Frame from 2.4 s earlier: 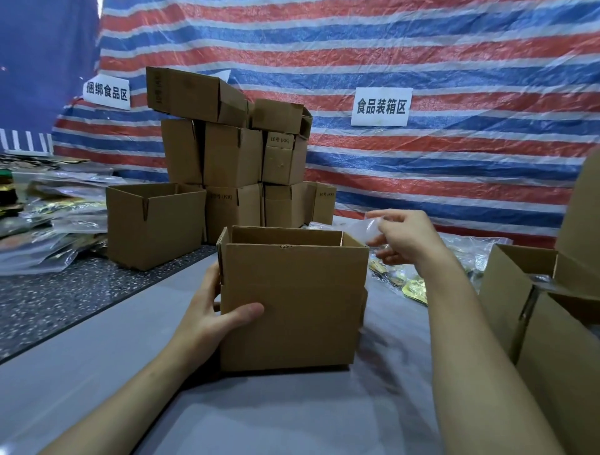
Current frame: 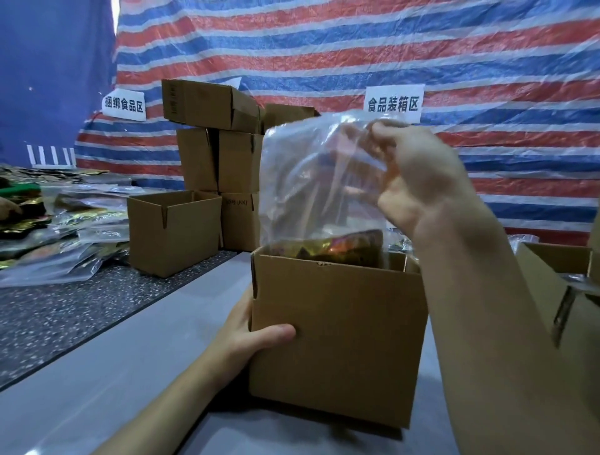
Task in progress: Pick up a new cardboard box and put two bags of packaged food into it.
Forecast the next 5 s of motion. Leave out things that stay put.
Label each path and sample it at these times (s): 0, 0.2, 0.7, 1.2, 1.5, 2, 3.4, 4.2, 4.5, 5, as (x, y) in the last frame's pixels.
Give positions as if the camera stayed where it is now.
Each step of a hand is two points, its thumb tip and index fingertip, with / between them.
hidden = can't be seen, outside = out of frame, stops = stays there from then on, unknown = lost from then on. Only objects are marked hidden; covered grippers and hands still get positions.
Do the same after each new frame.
open brown cardboard box: (337, 336) (340, 335) (339, 334) (340, 337) (340, 330) (324, 317) (316, 315) stops
clear bag of gold food packets: (323, 202) (333, 219) (340, 235) (341, 241) (375, 258) hidden hidden hidden hidden hidden
clear bag of gold food packets: (446, 284) (446, 284) (446, 284) (446, 284) (446, 284) (446, 284) (455, 279) (457, 297) (429, 295) (414, 266)
left hand: (295, 336)/(294, 295) (291, 329)/(290, 291) (291, 328)/(289, 291) (290, 328)/(288, 292) (298, 328)/(289, 288) (291, 322)/(274, 272) (286, 321)/(273, 275) (280, 325)/(274, 282) stops
right hand: (371, 130)/(363, 129) (369, 184)/(358, 191) (379, 218)/(378, 217) (371, 239)/(377, 244) (368, 264)/(363, 252) (320, 244)/(324, 254) (402, 300)/(427, 293) (401, 273)/(407, 278) (397, 298)/(411, 289) (423, 251)/(420, 256)

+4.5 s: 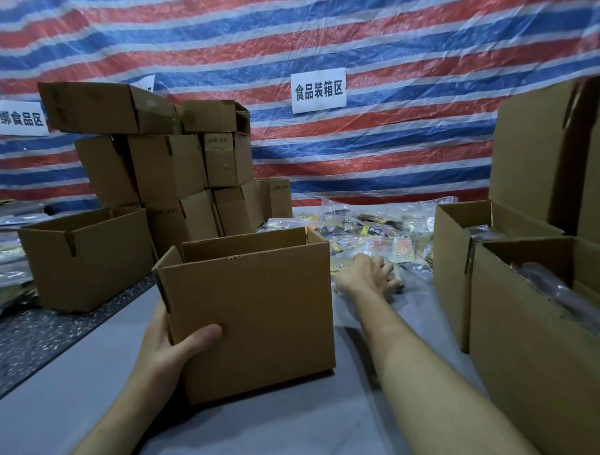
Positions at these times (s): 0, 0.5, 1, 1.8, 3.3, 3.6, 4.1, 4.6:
open brown cardboard box: (250, 316) (252, 316) (252, 316) (257, 316) (265, 317) (262, 313) stops
clear bag of gold food packets: (366, 270) (346, 245) (354, 296) (339, 231) (198, 206) (238, 234) (214, 218) (215, 218)
left hand: (215, 335)/(207, 293) (214, 337)/(206, 291) (213, 336)/(209, 292) (216, 334)/(208, 289) (230, 334)/(208, 282) (224, 332)/(204, 282) stops
right hand: (342, 278)/(354, 266) (357, 229)/(355, 234) (313, 257)/(340, 255) (342, 214)/(345, 207) (230, 151)/(216, 146) (266, 184)/(264, 161) (245, 189)/(248, 193) (245, 188)/(245, 192)

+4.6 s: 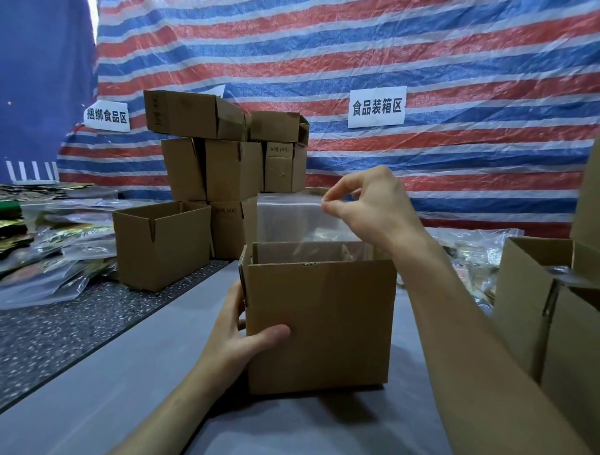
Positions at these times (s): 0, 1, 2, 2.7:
clear bag of gold food packets: (307, 228) (276, 260) (278, 261) hidden
right hand: (319, 200)/(319, 205) (281, 218)/(293, 270) (266, 227)/(285, 242) unknown

